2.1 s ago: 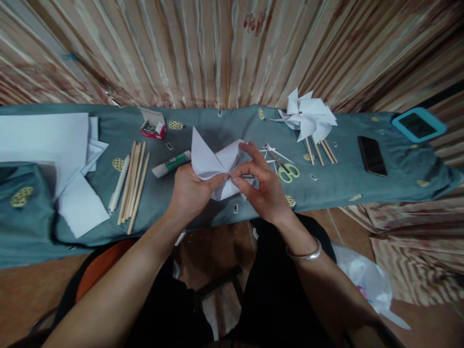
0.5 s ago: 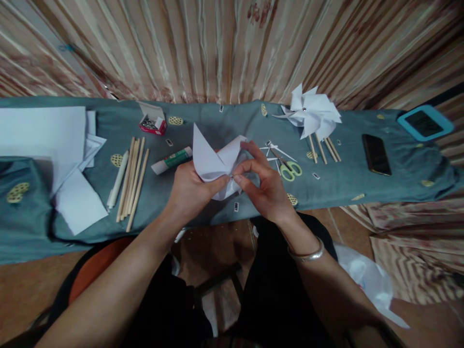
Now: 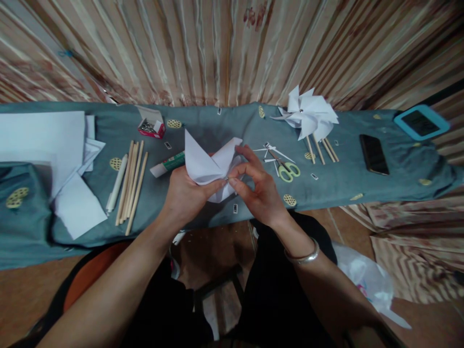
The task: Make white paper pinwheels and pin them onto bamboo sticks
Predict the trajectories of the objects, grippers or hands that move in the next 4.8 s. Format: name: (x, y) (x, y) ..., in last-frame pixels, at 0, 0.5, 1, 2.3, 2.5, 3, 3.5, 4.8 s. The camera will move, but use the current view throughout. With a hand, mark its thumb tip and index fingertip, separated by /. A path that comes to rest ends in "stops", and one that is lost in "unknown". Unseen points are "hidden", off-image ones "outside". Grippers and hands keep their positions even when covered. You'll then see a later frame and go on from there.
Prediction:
white paper pinwheel: (215, 169) (214, 171) (214, 171) (212, 170) (214, 166) (221, 176) stops
left hand: (228, 181)/(219, 162) (225, 178)/(216, 163) (224, 178)/(215, 162) (225, 180)/(215, 164) (225, 176)/(213, 164) (230, 185)/(222, 175) stops
right hand: (230, 180)/(230, 180) (229, 181)/(229, 182) (228, 182)/(228, 183) (227, 181)/(228, 180) (236, 173)/(243, 157) (230, 187)/(228, 180) (227, 186)/(230, 181) (228, 184)/(229, 181)

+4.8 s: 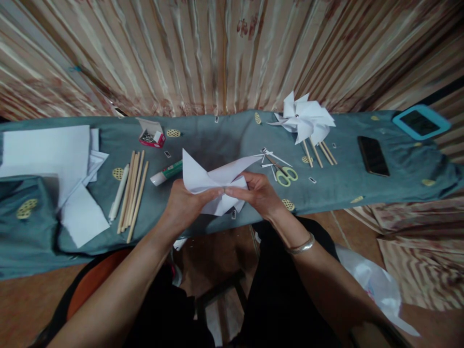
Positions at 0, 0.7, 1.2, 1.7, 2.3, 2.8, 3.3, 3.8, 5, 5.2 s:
white paper pinwheel: (218, 183) (219, 181) (219, 182) (228, 176) (229, 183) (228, 186) (232, 209) (245, 231) (250, 221) (250, 222)
bamboo stick: (138, 202) (138, 202) (138, 202) (138, 202) (135, 204) (135, 203) (143, 188) (227, 199) (235, 198) (235, 198)
left hand: (224, 190)/(216, 184) (223, 191)/(216, 185) (223, 189)/(215, 188) (195, 189)/(196, 172) (142, 180)/(142, 180) (143, 178)/(145, 177) (156, 168)/(156, 164) (226, 202)/(232, 203) stops
right hand: (224, 192)/(225, 188) (223, 193)/(226, 187) (223, 189)/(225, 187) (234, 183)/(235, 181) (240, 188)/(239, 186) (240, 191)/(237, 188) (236, 208)/(230, 209) (250, 217)/(241, 208) (259, 207)/(249, 208) (258, 206)/(250, 207)

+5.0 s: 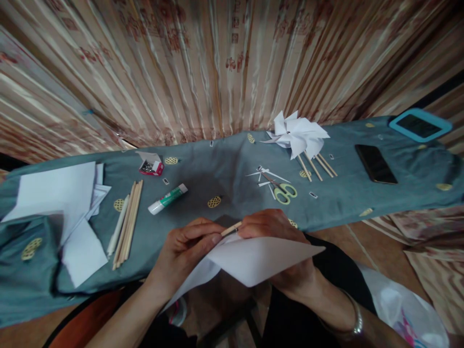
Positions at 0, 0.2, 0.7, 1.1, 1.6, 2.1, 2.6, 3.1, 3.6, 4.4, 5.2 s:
white paper pinwheel: (243, 257) (242, 258) (244, 263) (245, 263) (246, 262) (247, 264) (245, 264) (244, 268) (242, 265) (230, 240) (212, 231)
bamboo stick: (225, 233) (224, 233) (222, 234) (224, 234) (225, 234) (223, 234) (219, 233) (222, 233) (223, 235) hidden (152, 340)
left hand: (221, 237)/(228, 237) (222, 237)/(229, 237) (221, 238)/(228, 236) (221, 238)/(228, 237) (223, 237)/(229, 237) (220, 239)/(228, 236) (216, 237)/(225, 233) (222, 239)/(227, 240) (224, 241)/(228, 242) (224, 244)/(224, 243) (210, 245)/(209, 236)
right hand: (251, 240)/(241, 242) (250, 239)/(241, 241) (243, 244)/(241, 244) (242, 247)/(239, 244) (247, 244)/(241, 246) (246, 250)/(242, 246) (245, 252)/(240, 246) (244, 254)/(239, 247) (244, 252)/(242, 247) (241, 235)/(238, 235) (208, 229)/(218, 220)

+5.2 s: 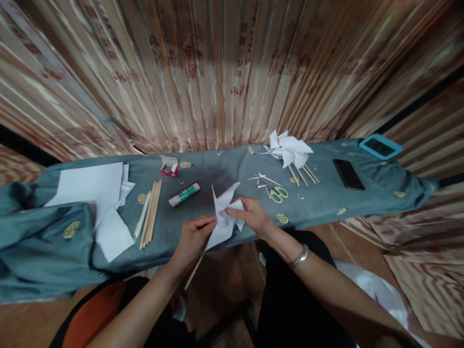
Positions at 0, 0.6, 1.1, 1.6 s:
white paper pinwheel: (225, 215) (213, 210) (210, 217) (214, 220)
bamboo stick: (199, 264) (195, 263) (204, 272) (209, 272)
left hand: (224, 224)/(221, 220) (216, 229)/(215, 226) (214, 251)/(219, 251) (218, 252)/(223, 251)
right hand: (223, 211)/(228, 208) (211, 208)/(216, 205) (213, 216)/(216, 215) (216, 219)/(222, 215)

